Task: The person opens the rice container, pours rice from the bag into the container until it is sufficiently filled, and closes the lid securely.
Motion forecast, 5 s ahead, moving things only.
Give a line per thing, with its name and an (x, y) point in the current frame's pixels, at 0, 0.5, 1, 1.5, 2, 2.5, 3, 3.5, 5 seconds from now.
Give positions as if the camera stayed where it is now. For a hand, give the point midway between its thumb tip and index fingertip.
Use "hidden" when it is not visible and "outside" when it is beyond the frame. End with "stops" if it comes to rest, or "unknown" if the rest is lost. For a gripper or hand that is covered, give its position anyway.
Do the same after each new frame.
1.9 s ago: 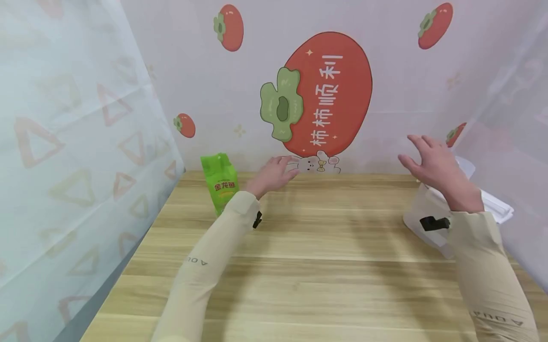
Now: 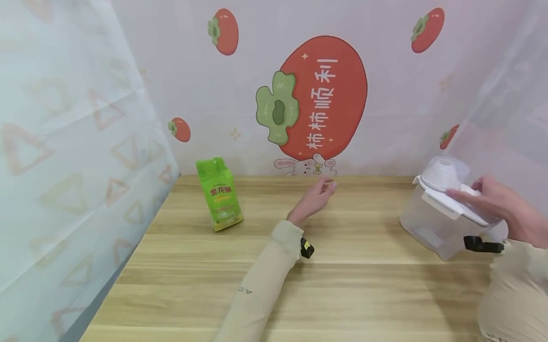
clear plastic rice container: hidden (436, 224) (425, 219) (403, 217) (382, 218) (364, 220) (342, 216) (321, 215) (311, 216)
white lid with measuring cup: hidden (451, 193) (442, 189) (417, 185) (392, 187) (370, 188) (344, 188) (321, 188) (307, 188)
left hand: (338, 182) (354, 190) (376, 190) (375, 192) (367, 187) (347, 191) (322, 192) (302, 191) (288, 193)

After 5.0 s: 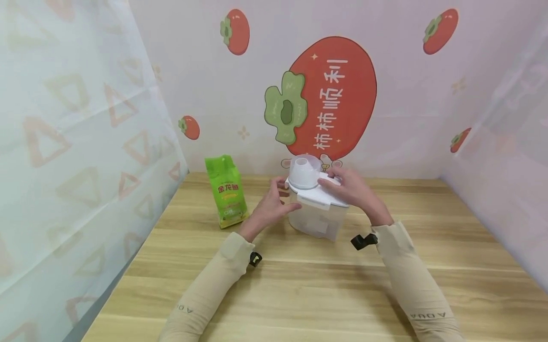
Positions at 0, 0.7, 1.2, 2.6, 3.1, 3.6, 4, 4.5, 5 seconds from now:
left hand: (294, 193) (297, 200) (299, 197) (298, 196) (297, 197) (291, 190) (287, 184) (284, 180) (295, 184)
right hand: (323, 182) (324, 184) (325, 183) (324, 181) (325, 181) (338, 180) (343, 191) (341, 201) (338, 203)

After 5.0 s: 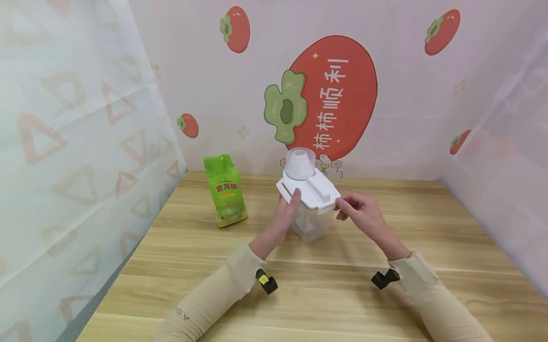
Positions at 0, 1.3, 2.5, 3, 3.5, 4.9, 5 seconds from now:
clear plastic rice container: (310, 219) (310, 221) (309, 222) (310, 226) (310, 230) stops
left hand: (294, 184) (302, 189) (301, 187) (302, 193) (300, 201) (288, 189) (288, 187)
right hand: (337, 204) (332, 206) (332, 207) (343, 197) (343, 189) (342, 197) (342, 197)

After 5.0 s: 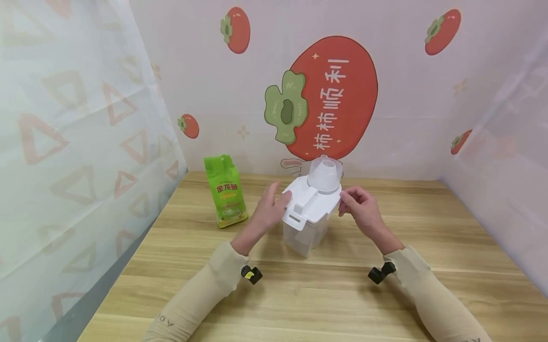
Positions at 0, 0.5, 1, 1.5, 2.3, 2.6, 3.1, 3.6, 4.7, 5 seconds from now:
left hand: (288, 188) (309, 198) (311, 203) (310, 203) (308, 203) (303, 199) (296, 196) (293, 193) (280, 181) (274, 190)
right hand: (342, 197) (343, 196) (343, 196) (342, 196) (342, 198) (341, 202) (340, 212) (336, 221) (343, 196) (343, 197)

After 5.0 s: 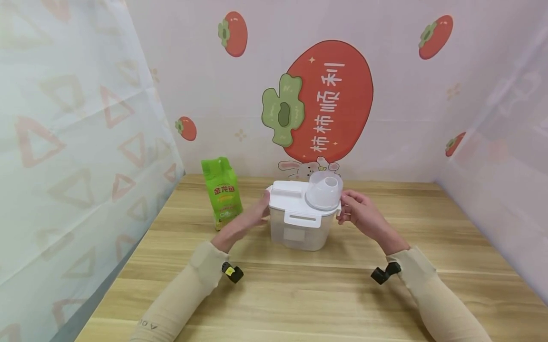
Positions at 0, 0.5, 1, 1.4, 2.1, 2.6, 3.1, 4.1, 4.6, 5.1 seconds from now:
white lid with measuring cup: (306, 199) (305, 199) (304, 199) (304, 198) (304, 197) (304, 199) (309, 200) (310, 203) (311, 203) (326, 192)
left hand: (271, 192) (276, 194) (280, 192) (280, 189) (280, 189) (281, 191) (285, 195) (299, 217) (299, 217) (293, 212)
right hand: (339, 198) (338, 199) (338, 201) (339, 202) (341, 197) (341, 196) (346, 178) (328, 186) (329, 186) (348, 177)

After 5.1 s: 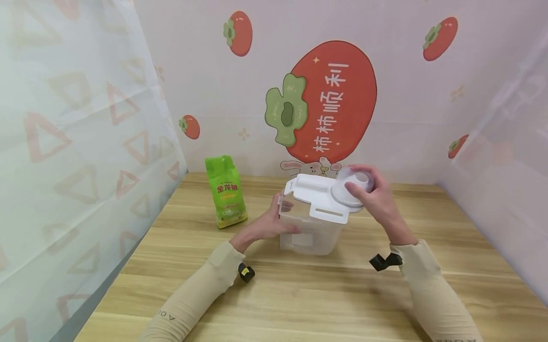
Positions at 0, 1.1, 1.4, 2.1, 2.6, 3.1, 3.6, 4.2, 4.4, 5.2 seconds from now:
white lid with measuring cup: (329, 192) (375, 187) (378, 193) (381, 203) (379, 207) stops
left hand: (295, 211) (295, 212) (295, 213) (295, 213) (295, 213) (295, 213) (295, 213) (294, 213) (293, 213) (274, 212)
right hand: (351, 177) (395, 174) (397, 180) (398, 189) (395, 194) (392, 200) (390, 198) (375, 199) (361, 205) (334, 216)

